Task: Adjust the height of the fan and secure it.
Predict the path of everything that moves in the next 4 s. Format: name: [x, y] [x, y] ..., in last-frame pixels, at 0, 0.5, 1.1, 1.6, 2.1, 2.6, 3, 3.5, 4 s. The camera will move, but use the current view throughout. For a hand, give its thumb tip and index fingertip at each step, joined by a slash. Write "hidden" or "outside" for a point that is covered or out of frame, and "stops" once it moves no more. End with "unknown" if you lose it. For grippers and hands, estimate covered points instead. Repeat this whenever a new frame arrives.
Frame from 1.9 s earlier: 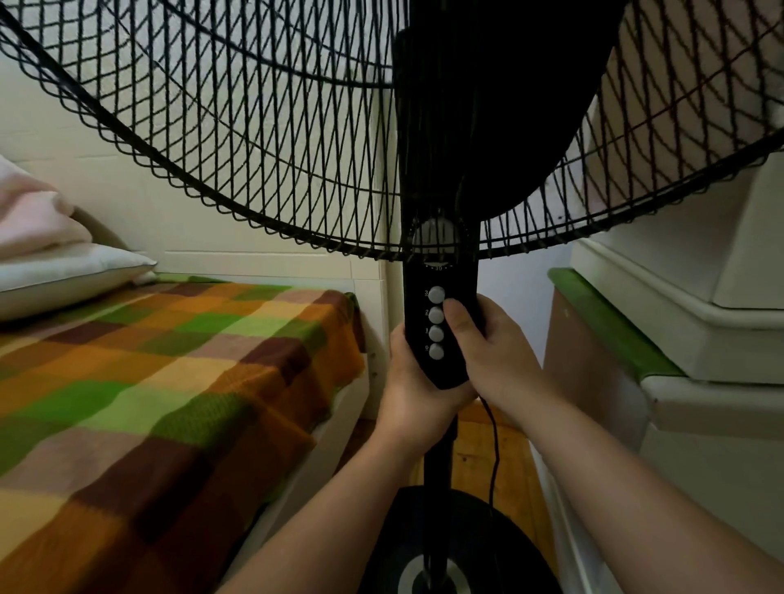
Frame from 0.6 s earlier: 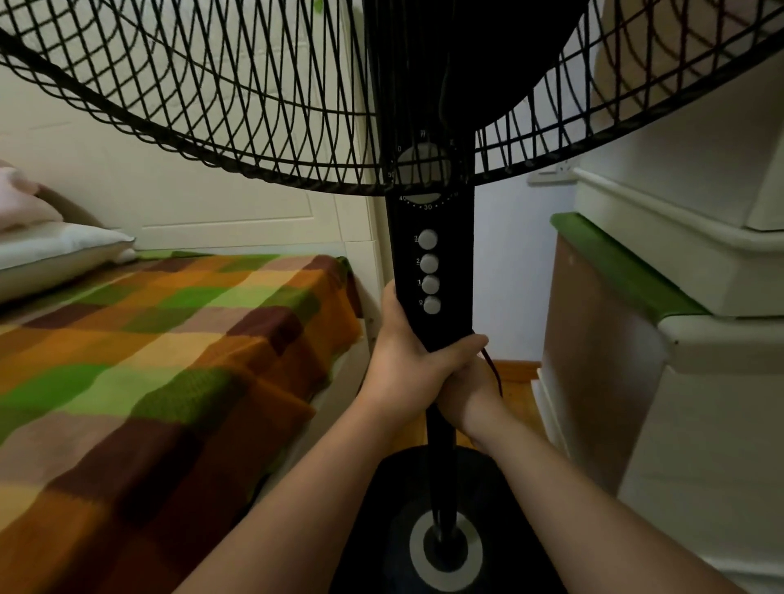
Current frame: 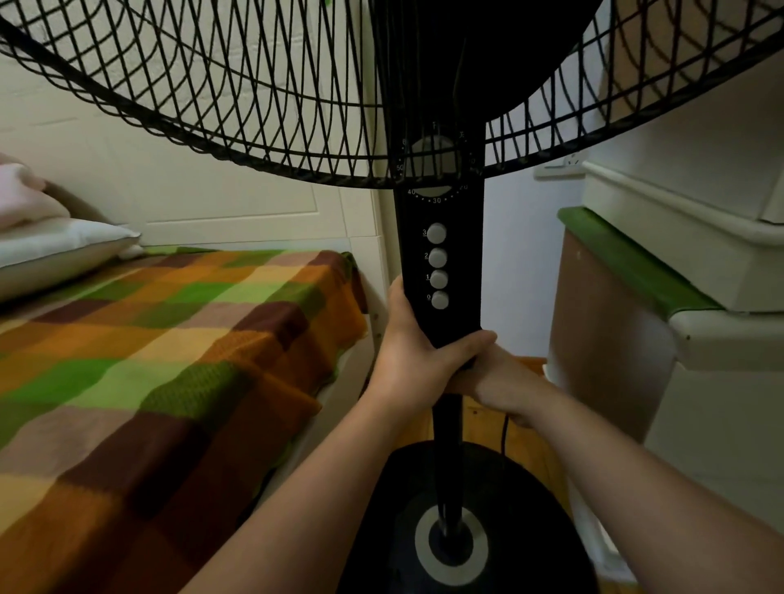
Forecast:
left hand: [488, 334]/[426, 266] [437, 334]/[433, 294] stops
right hand: [422, 371]/[417, 329] [419, 366]/[424, 347] [432, 399]/[422, 358] [424, 379]/[434, 351] [438, 375]/[434, 343] [428, 375]/[430, 338] [426, 373]/[436, 342] [436, 378]/[431, 342] [423, 371]/[442, 343]

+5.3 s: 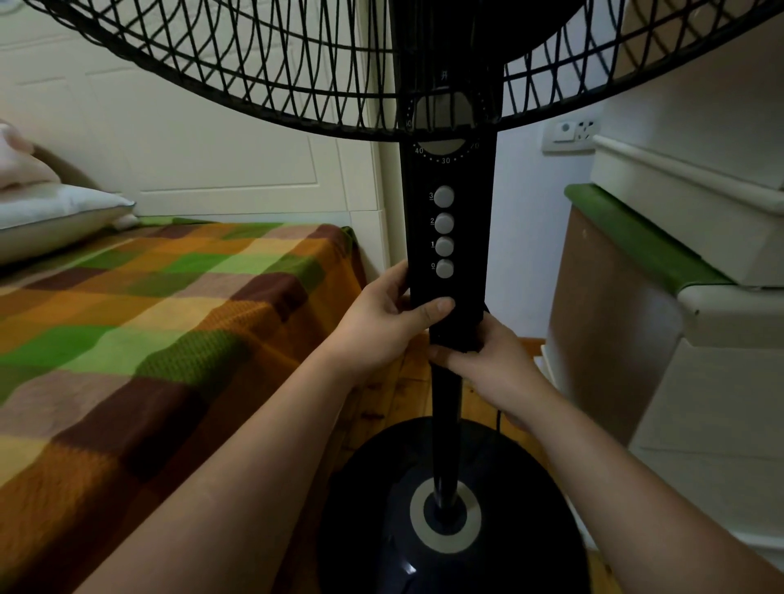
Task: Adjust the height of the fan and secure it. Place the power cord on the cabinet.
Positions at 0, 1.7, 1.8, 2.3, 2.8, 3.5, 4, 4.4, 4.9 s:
black pedestal fan: [445, 146] [444, 141] [445, 141] [444, 139] [438, 132] [438, 111] [437, 109] [438, 113] [435, 117]
black height-locking collar: [452, 340] [449, 348] [450, 351] [443, 327] stops
left hand: [446, 302]/[439, 263] [482, 312]/[451, 252] [482, 311]/[450, 250] [509, 206]/[445, 176] [490, 188]/[435, 160] [412, 158]/[430, 161] [406, 156]/[420, 153] [411, 155]/[425, 144] [408, 160]/[415, 169]
right hand: [423, 344]/[439, 308] [422, 346]/[428, 320] [436, 353]/[431, 322] [410, 298]/[453, 257] [408, 283]/[445, 245] [476, 148]/[466, 171] [451, 146]/[450, 151] stops

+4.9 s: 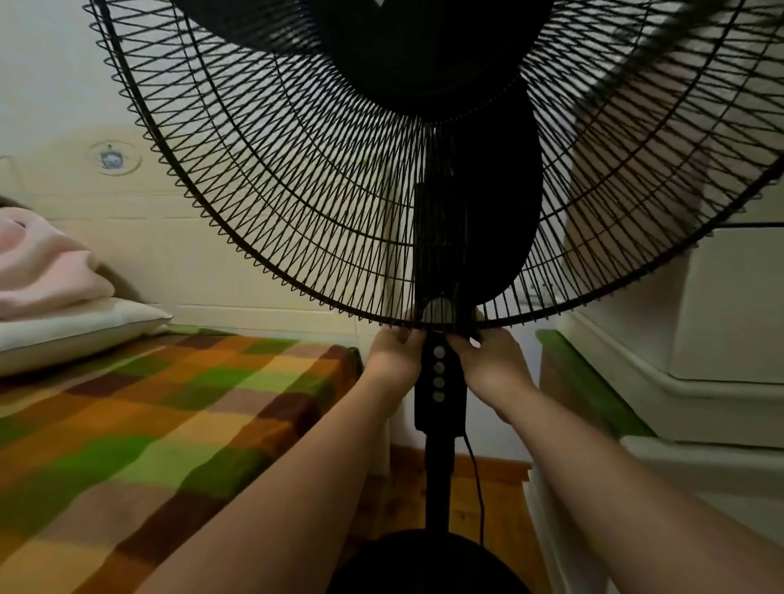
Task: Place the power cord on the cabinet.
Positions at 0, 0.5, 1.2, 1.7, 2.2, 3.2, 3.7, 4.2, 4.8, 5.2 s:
black pedestal fan: [439, 303] [396, 114] stops
black power cord: [479, 490] [479, 490] [479, 491] [506, 464] [552, 490] outside outside outside hidden hidden
left hand: [420, 330]/[423, 333] [416, 399]/[410, 378] [431, 457]/[430, 431] [458, 480]/[436, 468] [520, 463]/[525, 470] [738, 308]/outside outside outside outside outside
right hand: [453, 327]/[452, 326] [488, 395]/[488, 378] [458, 429]/[445, 412] [495, 456]/[486, 464] [525, 483]/[515, 478] outside outside outside outside outside

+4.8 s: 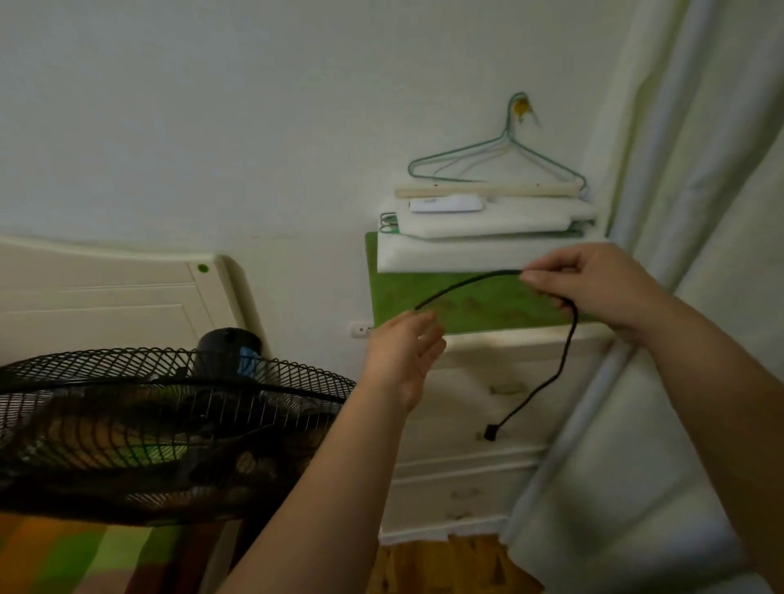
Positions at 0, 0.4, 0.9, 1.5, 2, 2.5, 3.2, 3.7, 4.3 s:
black power cord: [517, 272] [503, 222] [488, 194] [473, 180] [467, 185] [474, 239] [473, 280] [484, 295] [469, 286]
left hand: [430, 317]/[430, 313] [500, 307]/[459, 258] [511, 292]/[479, 275] [512, 285]/[469, 261] [489, 290]/[470, 276] [431, 277]/[432, 277] [421, 282]/[421, 284] [431, 285]/[427, 282] [455, 304]/[446, 278]
right hand: [521, 277]/[521, 274] [474, 214]/[477, 210] [468, 175]/[474, 171] [478, 135]/[475, 125] [479, 137]/[476, 127] [515, 186]/[515, 184] [516, 258]/[519, 263] [533, 273]/[533, 275] [477, 314]/[474, 300]

